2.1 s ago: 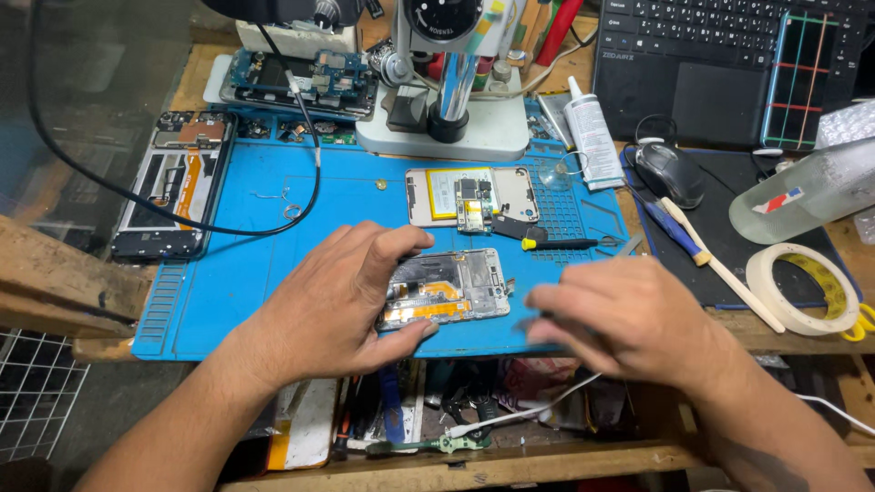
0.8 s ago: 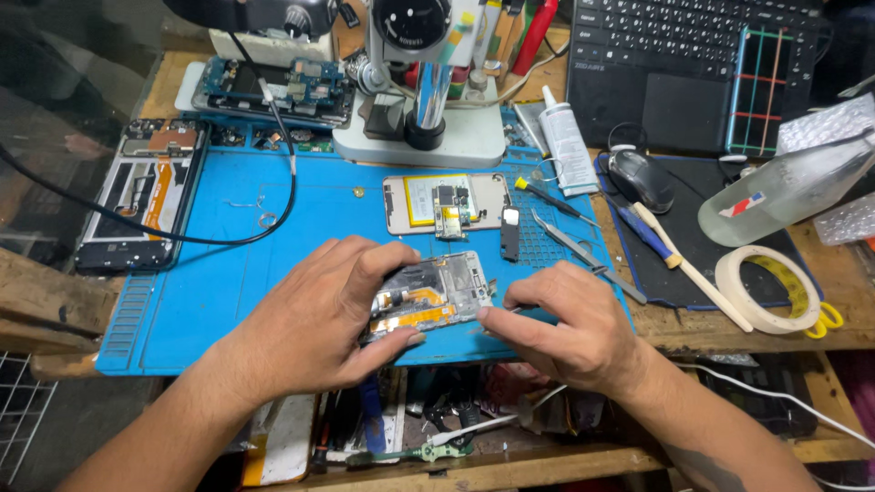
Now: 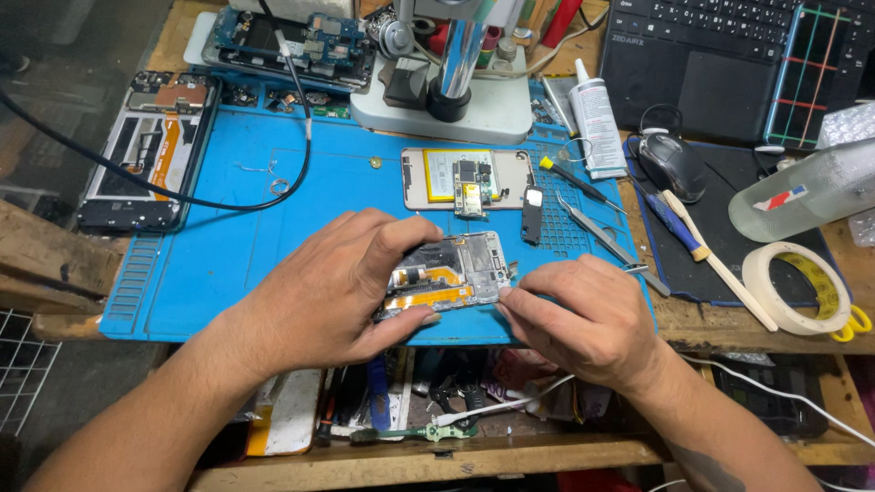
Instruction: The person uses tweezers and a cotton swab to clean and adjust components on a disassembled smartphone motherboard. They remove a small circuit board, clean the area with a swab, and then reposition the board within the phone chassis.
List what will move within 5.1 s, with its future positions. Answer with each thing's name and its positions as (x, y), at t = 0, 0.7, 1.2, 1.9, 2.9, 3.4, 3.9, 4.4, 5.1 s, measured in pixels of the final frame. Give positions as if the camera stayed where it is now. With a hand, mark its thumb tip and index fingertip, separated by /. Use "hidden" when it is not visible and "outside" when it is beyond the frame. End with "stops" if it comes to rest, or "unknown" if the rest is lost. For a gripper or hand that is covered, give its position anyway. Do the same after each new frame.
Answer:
slim metal utility knife: (574, 279) (581, 279) (578, 279) (577, 278) (580, 278) (589, 277) (588, 278) (585, 271) (562, 265)
left hand: (430, 318)/(432, 230) (432, 317)/(434, 228) (432, 317)/(435, 227) (432, 317)/(435, 230) (431, 317)/(435, 230) (427, 295)/(431, 233) (426, 294)/(431, 232) (427, 324)/(432, 231) (426, 326)/(425, 219)
right hand: (506, 310)/(507, 294) (505, 311)/(505, 293) (504, 312)/(507, 294) (504, 314)/(503, 295) (505, 303)/(510, 286) (513, 292)/(522, 276) (512, 295)/(514, 277) (536, 273)/(544, 255) (769, 222)/(779, 207)

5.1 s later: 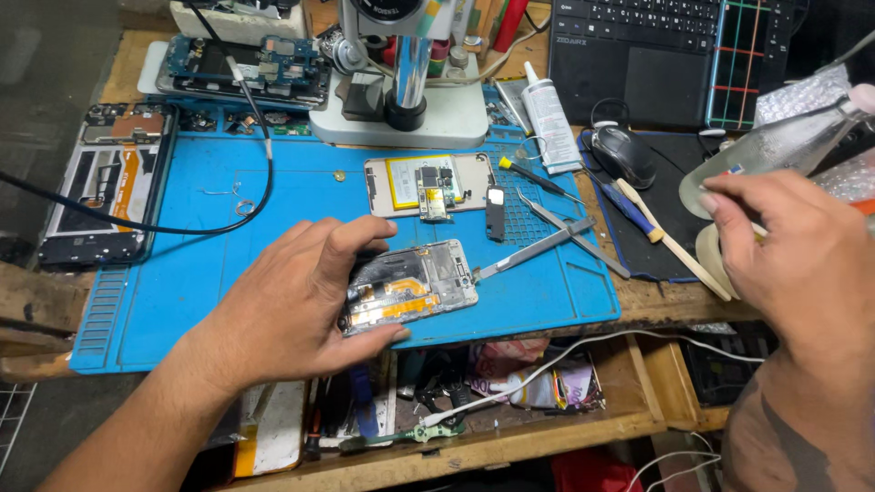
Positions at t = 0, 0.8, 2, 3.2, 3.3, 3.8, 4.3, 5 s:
phone frame with orange flex cable: (407, 286) (408, 315) stops
cream toothbrush: (671, 241) (678, 186) (529, 252) (516, 272) (494, 274) (520, 269) (535, 343) (526, 350)
left hand: (396, 328)/(382, 223) (398, 368)/(394, 252) (390, 364)/(392, 253) (388, 362)/(392, 253) (392, 361)/(393, 252) (391, 364)/(392, 253) (394, 361)/(396, 253) (397, 362)/(396, 275)
right hand: (706, 198)/(713, 183) (704, 221)/(716, 212) (556, 259)/(557, 249) (543, 280)/(531, 265) (521, 282)/(521, 272) (552, 276)/(557, 267) (567, 347)/(575, 343) (560, 354)/(560, 340)

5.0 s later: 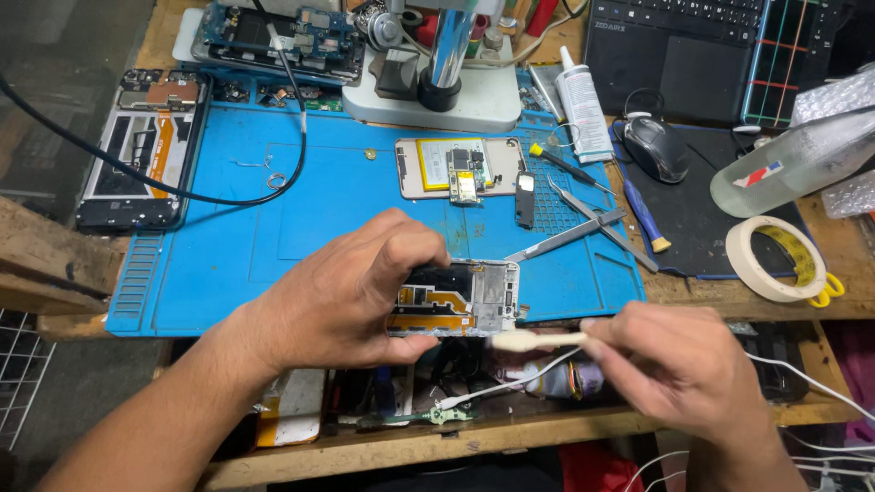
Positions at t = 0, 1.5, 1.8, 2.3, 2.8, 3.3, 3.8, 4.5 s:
phone frame with orange flex cable: (448, 298) (447, 301) (447, 301) (428, 297) stops
cream toothbrush: (558, 339) (622, 278) (678, 204) (701, 242) stops
white glue tube: (582, 111) (582, 111) (582, 111) (582, 111) (582, 111) (595, 74) (641, 142) (641, 189)
left hand: (430, 342)/(441, 255) (431, 345)/(432, 251) (432, 342)/(434, 245) (412, 467)/(416, 445) (409, 465)/(385, 480) (434, 464)/(381, 468) (436, 453)/(395, 456) (420, 445)/(387, 453)
right hand: (591, 344)/(592, 331) (655, 285)/(656, 274) (702, 225)/(711, 206) (656, 208)/(677, 169) (605, 103)/(638, 69) (581, 95)/(621, 60) (621, 164)/(654, 114) (608, 104)/(593, 77)

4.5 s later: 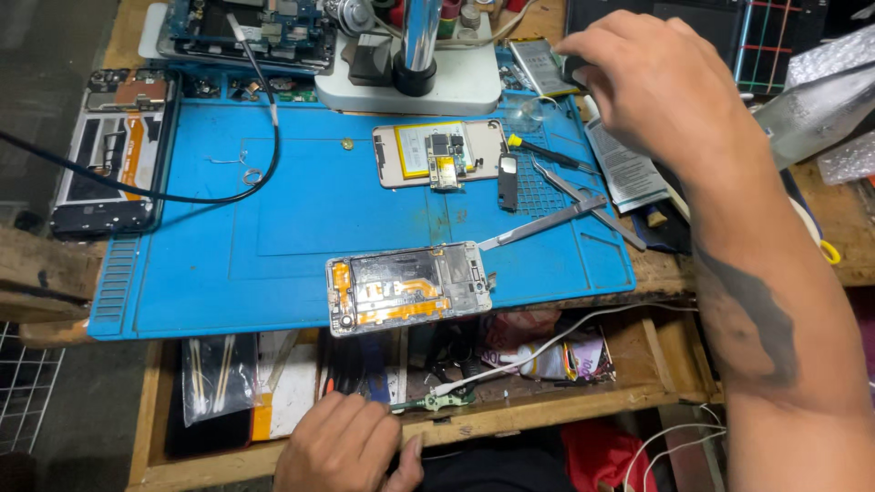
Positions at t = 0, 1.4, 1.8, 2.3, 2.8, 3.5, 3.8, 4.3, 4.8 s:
cotton swab: hidden hidden hidden hidden hidden hidden (632, 292) (664, 248) (751, 192)
left hand: (412, 432)/(378, 443) (409, 452)/(380, 433) (407, 453)/(377, 433) (410, 452)/(377, 432) (407, 450)/(375, 431) (406, 450)/(376, 430) (430, 470)/(402, 426) outside outside
right hand: (588, 79)/(572, 50) (662, 381)/(666, 364) (670, 377)/(672, 359) (640, 372)/(634, 349) (611, 344)/(615, 348) (606, 339)/(607, 342) (658, 320)/(668, 307) (708, 258)/(690, 237) (787, 205)/(762, 194)

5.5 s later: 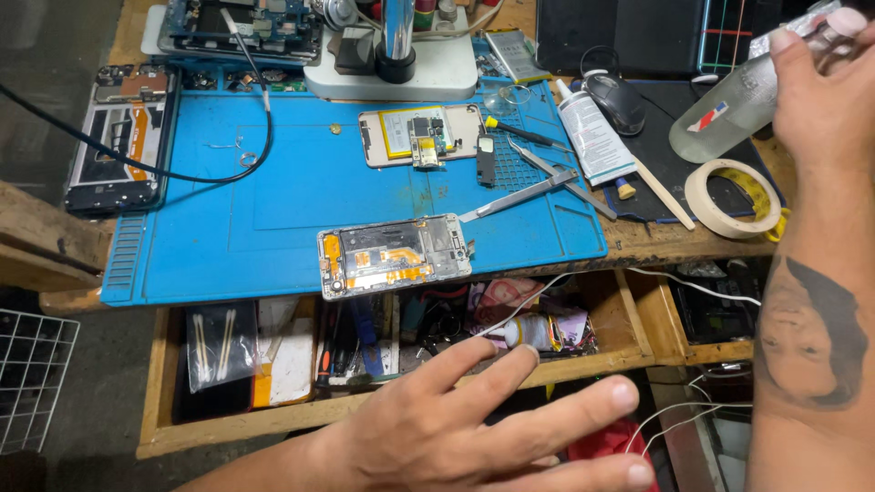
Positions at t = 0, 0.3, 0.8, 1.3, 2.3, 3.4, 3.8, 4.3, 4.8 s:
phone frame with orange flex cable: (394, 256) (394, 256) (394, 256) (394, 256) (394, 256) (394, 256) (394, 256) (394, 256) (413, 259)
cotton swab: (754, 152) (783, 146) (861, 132) (653, 187) (600, 194) (749, 163) (795, 101) (830, 56) (707, 142)
clear bottle with pink cap: (745, 98) (807, 85) (634, 203) (521, 146) (520, 118) (616, 179) (783, 96) (724, 93) (723, 84)
left hand: (565, 468)/(639, 462) (570, 376)/(624, 302) (626, 293)/(603, 152) (469, 188)/(518, 72) (468, 104)/(529, 57) (581, 239)/(600, 110) (635, 246)/(657, 66) (416, 253)/(396, 122) (406, 304)/(404, 209)
right hand: (799, 53)/(836, 27) (829, 62)/(846, 46) (740, 160)/(727, 179) (651, 179)/(654, 165) (607, 209)/(617, 189) (653, 186)/(660, 135) outside/(865, 48) (776, 43)/(777, 56) (795, 105)/(810, 106)

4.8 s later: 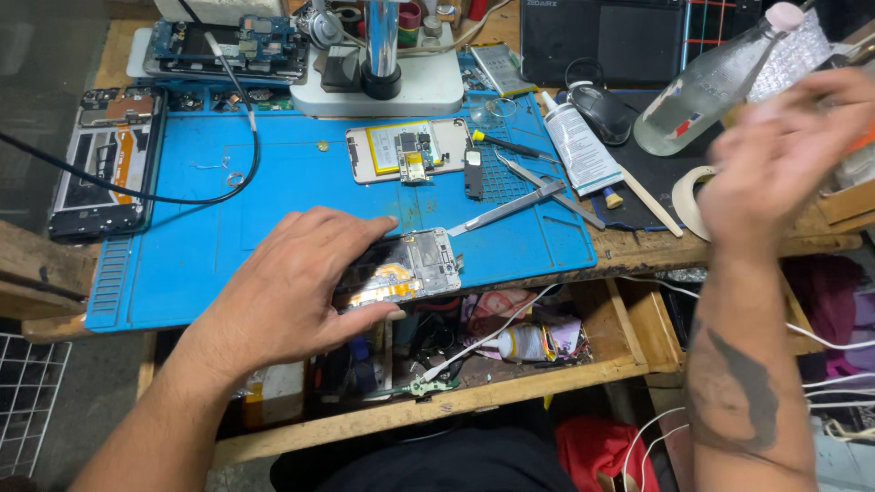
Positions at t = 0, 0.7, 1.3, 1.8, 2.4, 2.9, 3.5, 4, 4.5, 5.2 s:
phone frame with orange flex cable: (396, 271) (411, 260) (407, 258) (408, 257) (404, 258) stops
cotton swab: (686, 146) (503, 282) (462, 277) (454, 276) (451, 279) (456, 277) (452, 277) (449, 274) (442, 271) (490, 260)
left hand: (392, 316)/(387, 221) (407, 300)/(394, 235) stops
right hand: (771, 108)/(785, 108) (482, 293)/(480, 272) (464, 292)/(468, 275) (471, 283)/(464, 271) (472, 277)/(459, 271) (470, 282)/(467, 267) (468, 283)/(458, 268) (467, 280)/(454, 266) (458, 276)/(445, 269) (473, 263)/(468, 253)

